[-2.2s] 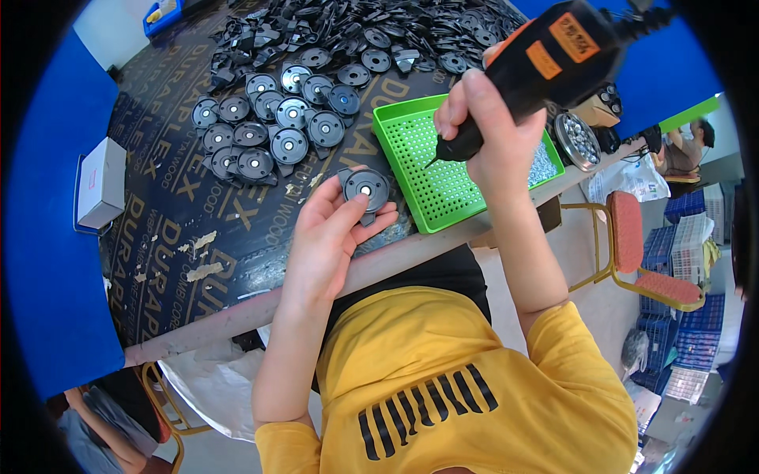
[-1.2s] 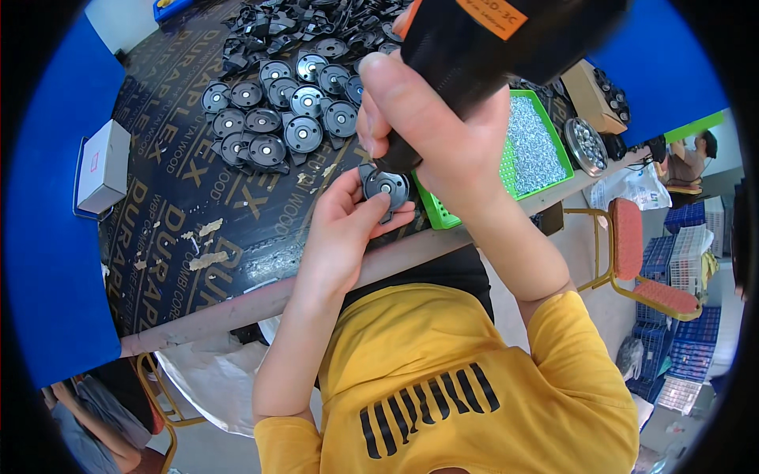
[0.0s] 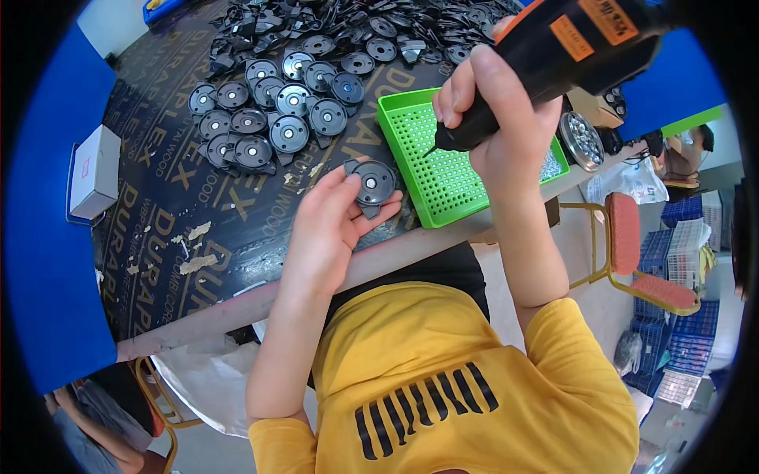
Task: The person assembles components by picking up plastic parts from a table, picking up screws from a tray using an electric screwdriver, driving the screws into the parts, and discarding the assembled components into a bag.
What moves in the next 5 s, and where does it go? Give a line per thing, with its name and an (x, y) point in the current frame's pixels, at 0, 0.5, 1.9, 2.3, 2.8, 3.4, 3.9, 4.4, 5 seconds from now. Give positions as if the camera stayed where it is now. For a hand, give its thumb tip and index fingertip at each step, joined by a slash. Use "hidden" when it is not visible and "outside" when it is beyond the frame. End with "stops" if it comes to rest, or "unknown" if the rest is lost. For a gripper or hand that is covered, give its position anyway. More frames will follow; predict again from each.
black and orange electric screwdriver: (548, 59) (540, 65) (549, 84) (553, 87) (526, 70) (536, 82) (545, 54) (534, 57) (534, 57)
right hand: (488, 59)/(494, 27) (466, 68)/(480, 44) (493, 73)/(484, 23) (504, 76)/(490, 21) (443, 82)/(445, 30) (430, 98)/(438, 50) (493, 51)/(500, 29) (470, 62)/(484, 39) (471, 57)/(481, 47)

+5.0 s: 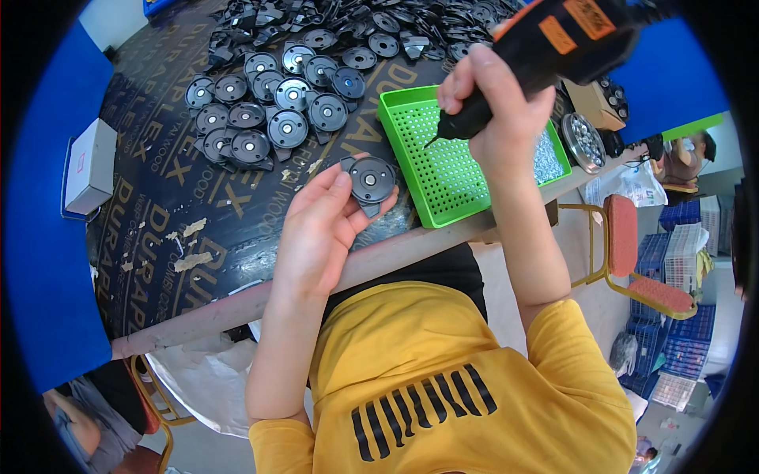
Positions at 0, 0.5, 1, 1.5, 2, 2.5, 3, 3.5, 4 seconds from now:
black and orange electric screwdriver: (541, 56) (567, 80) (534, 69) (535, 81) (538, 89) (637, 199) (606, 178) (601, 176) (599, 176)
round black plastic part with metal disc: (371, 179) (372, 179) (372, 179) (373, 183) (372, 181) (231, 354) hidden hidden hidden
right hand: (477, 53)/(487, 44) (499, 78)/(480, 4) (440, 91)/(430, 21) (411, 114)/(425, 48) (414, 116)/(448, 53) (599, 248)/(607, 151) (540, 186)/(568, 145) stops

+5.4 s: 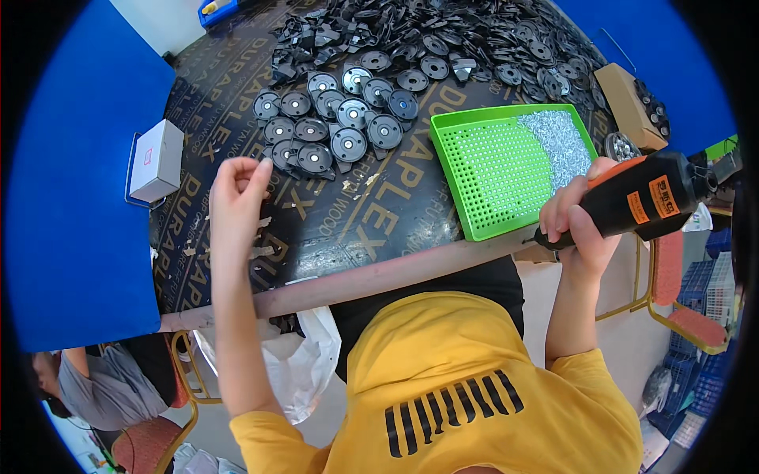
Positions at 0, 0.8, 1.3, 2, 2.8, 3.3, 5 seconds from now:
black and orange electric screwdriver: (629, 199) (661, 177) (517, 54) (512, 52) (536, 73) (520, 81) (518, 46)
round black plastic part with metal disc: (287, 155) (287, 213) (409, 196) (416, 204) (417, 203) (414, 204) (411, 199)
left hand: (268, 162)/(262, 172) (264, 214)/(276, 202) (404, 193)/(411, 187) (417, 205)/(421, 193) (424, 201)/(428, 194) (424, 204)/(424, 199) (405, 194)/(417, 180)
right hand: (567, 211)/(593, 167) (641, 172)/(639, 116) (472, 55)/(490, 44) (469, 53)/(484, 46) (444, 100)/(451, 67) (420, 119)/(426, 61) (473, 55)/(485, 54)

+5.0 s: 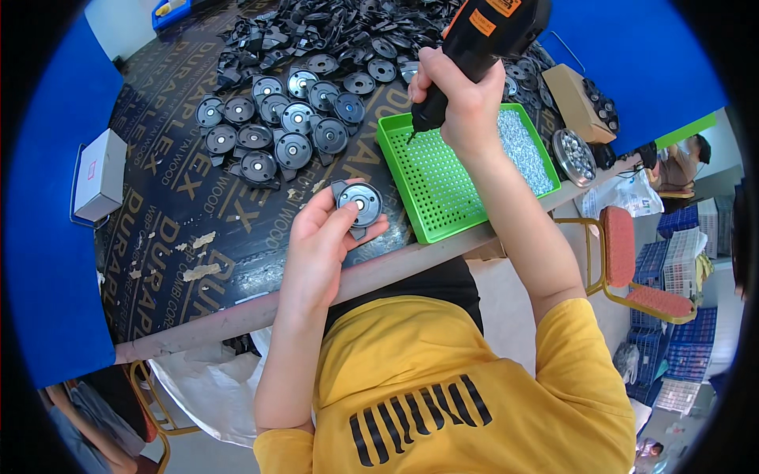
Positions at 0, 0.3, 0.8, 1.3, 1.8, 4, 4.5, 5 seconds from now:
black and orange electric screwdriver: (472, 45) (517, 53) (525, 94) (521, 102) (510, 105) (522, 118) (517, 133) (503, 136)
left hand: (352, 201)/(364, 186) (354, 202)/(366, 184) (356, 202)/(367, 187) (357, 202)/(368, 193) (355, 204)/(366, 195) (340, 190)/(366, 186) stops
right hand: (426, 54)/(437, 54) (465, 52)/(472, 40) (451, 108)/(450, 45) (427, 125)/(437, 57) (407, 140)/(423, 76) (454, 130)/(456, 66) (411, 155)/(433, 83) (404, 157)/(430, 101)

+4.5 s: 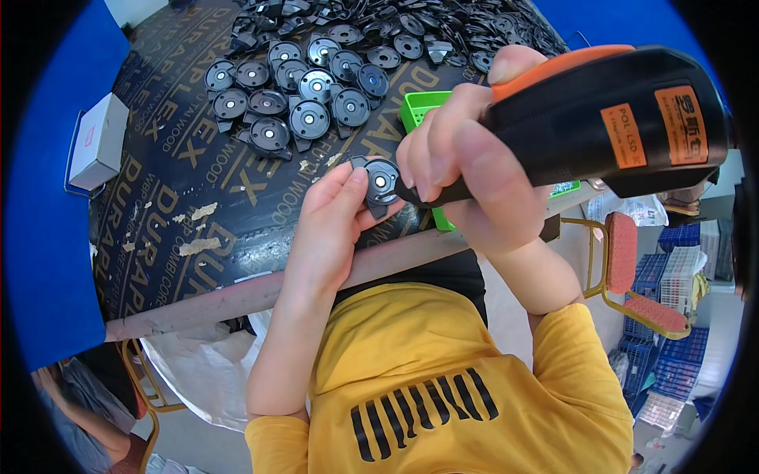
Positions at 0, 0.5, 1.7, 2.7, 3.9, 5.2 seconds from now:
black and orange electric screwdriver: (575, 124) (559, 125) (619, 206) (608, 200) (534, 45) (580, 78)
round black plastic part with metal disc: (379, 181) (378, 182) (242, 331) hidden hidden hidden
round black plastic part with metal disc: (221, 76) (221, 76) (221, 76) (144, 78) (391, 188) (390, 190)
left hand: (358, 165)/(389, 163) (363, 167)/(389, 164) (227, 345)/(230, 337) (136, 89)/(148, 82) (387, 187)/(390, 172) (396, 188)/(395, 177)
right hand: (459, 131)/(489, 57) (450, 132)/(483, 76) (583, 254)/(585, 174) (590, 252)/(573, 162) (505, 30)/(489, 27) (630, 49)/outside

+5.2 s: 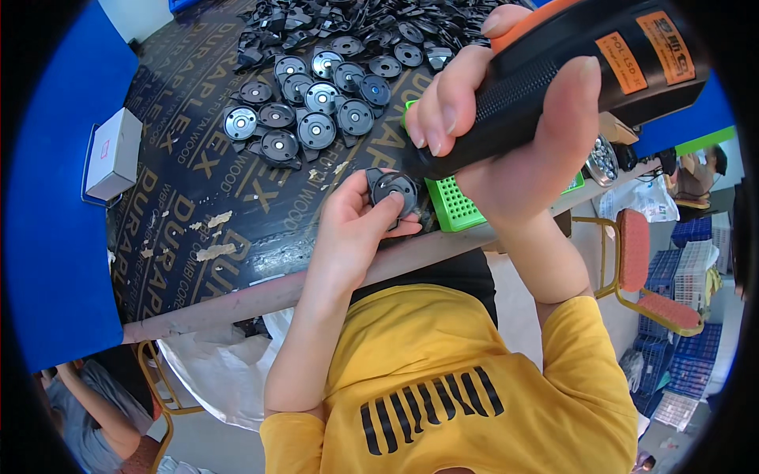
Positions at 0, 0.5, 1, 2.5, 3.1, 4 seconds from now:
black and orange electric screwdriver: (557, 77) (538, 88) (524, 81) (575, 76) (557, 93) (574, 95)
left hand: (400, 193)/(399, 183) (398, 194)/(400, 187) (398, 193)/(397, 189) (370, 175)/(392, 167) (369, 174)/(392, 168) (368, 174)/(391, 173)
right hand: (605, 42)/outside (541, 89)/(429, 41) (499, 93)/(417, 58) (617, 62)/(539, 24) (573, 90)/(474, 41) (584, 68)/(522, 67)

